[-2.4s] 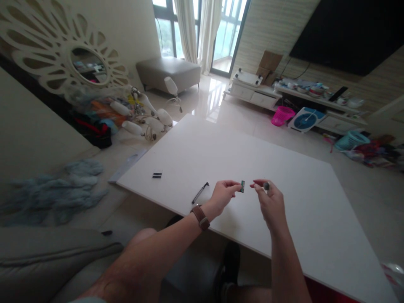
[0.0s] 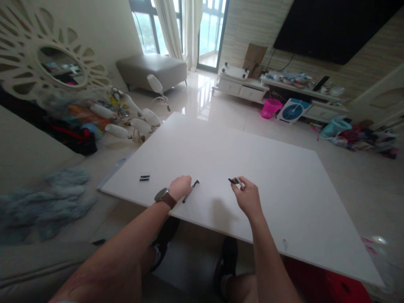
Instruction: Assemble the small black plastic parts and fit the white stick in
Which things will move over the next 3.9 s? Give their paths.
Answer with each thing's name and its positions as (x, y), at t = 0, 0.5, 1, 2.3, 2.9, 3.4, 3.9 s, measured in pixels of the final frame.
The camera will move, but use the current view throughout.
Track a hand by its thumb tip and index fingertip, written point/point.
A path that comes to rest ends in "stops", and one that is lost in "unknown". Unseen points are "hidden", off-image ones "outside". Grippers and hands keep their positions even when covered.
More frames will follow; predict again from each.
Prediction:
black and silver razor handle: (191, 190) (201, 189) (222, 187) (214, 173) (201, 182) (198, 182) (195, 193)
green-striped razor cartridge: (231, 181) (234, 182) (235, 177) (274, 198) (292, 222) stops
white stick with dark tip: (239, 183) (244, 186) (244, 179) (283, 196) (300, 210) (252, 201) (251, 195)
left hand: (190, 188)/(189, 185) (196, 190)/(197, 191) (223, 185)/(224, 183) (218, 177)/(216, 178) (198, 188)/(198, 187) (196, 187)/(195, 184) (150, 177)/(151, 172)
right hand: (233, 184)/(231, 183) (235, 185)/(233, 186) (234, 179)/(235, 173) (276, 201)/(276, 201) (292, 212)/(293, 213) (244, 199)/(244, 200) (252, 197)/(249, 193)

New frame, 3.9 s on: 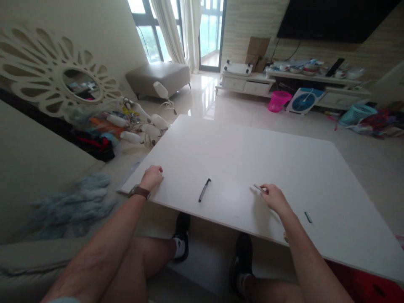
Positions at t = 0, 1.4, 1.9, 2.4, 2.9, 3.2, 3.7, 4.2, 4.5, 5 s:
black and silver razor handle: (204, 190) (204, 190) (204, 190) (204, 190) (204, 190) (204, 190) (204, 190) (213, 185) (234, 193) (236, 190)
black razor cartridge: (158, 177) (158, 177) (158, 177) (160, 178) (208, 183) (246, 195) (250, 180) (245, 176) (253, 180) (249, 170)
white stick with dark tip: (261, 190) (278, 218) stops
left hand: (162, 177)/(163, 173) (160, 179)/(161, 178) (159, 180)/(161, 180) (160, 179)/(160, 179) (211, 181)/(209, 180) (244, 188)/(240, 186) (207, 188)/(203, 184) (210, 189)/(211, 188) (237, 190)/(235, 187) (243, 186)/(240, 184)
right hand: (263, 193)/(260, 189) (268, 192)/(268, 190) (264, 192)/(264, 192) (262, 191)/(262, 192) (235, 191)/(234, 190) (240, 186)/(239, 183) (244, 179)/(246, 180) (241, 176)/(242, 174) (249, 178)/(251, 179) (249, 171)/(250, 171)

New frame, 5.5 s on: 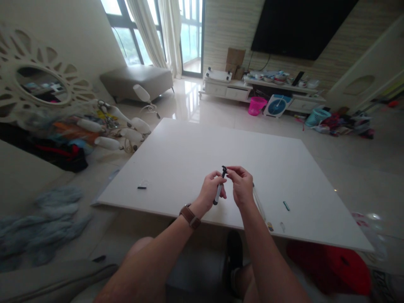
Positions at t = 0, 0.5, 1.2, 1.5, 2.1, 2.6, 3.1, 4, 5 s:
black and silver razor handle: (220, 187) (220, 187) (220, 187) (219, 187) (220, 191) (221, 186) (221, 186) (225, 175) (223, 175)
black razor cartridge: (225, 167) (225, 169) (226, 171) (225, 171) (227, 171) (225, 172) (236, 169) (228, 170) (226, 169)
left hand: (226, 180)/(223, 179) (227, 180)/(224, 180) (226, 179)/(227, 179) (225, 178)/(229, 179) (227, 182)/(231, 184) (226, 181)/(226, 184) (225, 175)/(226, 180) (227, 172)/(231, 184) (224, 170)/(227, 184)
right hand: (227, 170)/(228, 168) (228, 172)/(228, 171) (228, 173)/(232, 171) (229, 170)/(231, 169) (228, 170)/(229, 167) (224, 172)/(223, 169) (237, 166)/(237, 165) (231, 169)/(231, 168) (233, 172)/(228, 168)

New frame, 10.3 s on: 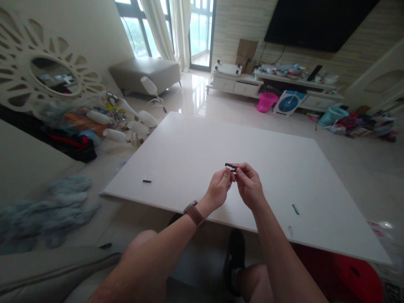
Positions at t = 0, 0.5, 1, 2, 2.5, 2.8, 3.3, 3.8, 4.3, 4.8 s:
black and silver razor handle: (229, 171) (230, 172) (231, 174) (231, 178) (230, 178) (228, 178) (228, 179) (230, 178) (229, 182) (231, 181)
black razor cartridge: (231, 166) (232, 166) (234, 168) (234, 170) (233, 171) (232, 170) (231, 172) (233, 171) (231, 176) (235, 174)
left hand: (229, 166)/(233, 180) (232, 169)/(233, 182) (239, 173)/(237, 182) (240, 178)/(232, 188) (238, 179)/(227, 186) (238, 179)/(227, 187) (241, 181)/(226, 190) (241, 180)/(231, 188) (242, 185)/(232, 189) (244, 186)/(235, 190)
right hand: (237, 168)/(234, 168) (238, 169)/(236, 170) (240, 172)/(238, 173) (240, 172)/(242, 178) (238, 174)/(236, 167) (237, 174)/(233, 169) (236, 176)/(231, 168) (237, 174)/(229, 167) (235, 181)/(227, 173) (241, 177)/(231, 168)

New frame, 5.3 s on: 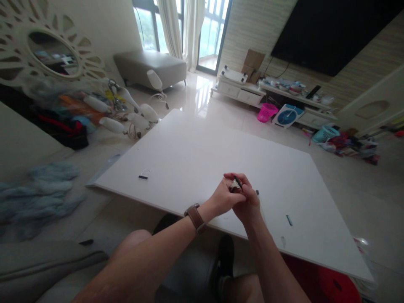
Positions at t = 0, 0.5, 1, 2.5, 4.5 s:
black razor cartridge: (239, 182) (238, 181) (238, 180) (238, 179) (239, 169)
right hand: (242, 185)/(235, 177) (242, 184)/(235, 175) (243, 183)/(233, 175) (242, 183)/(235, 173) (234, 175)/(232, 174)

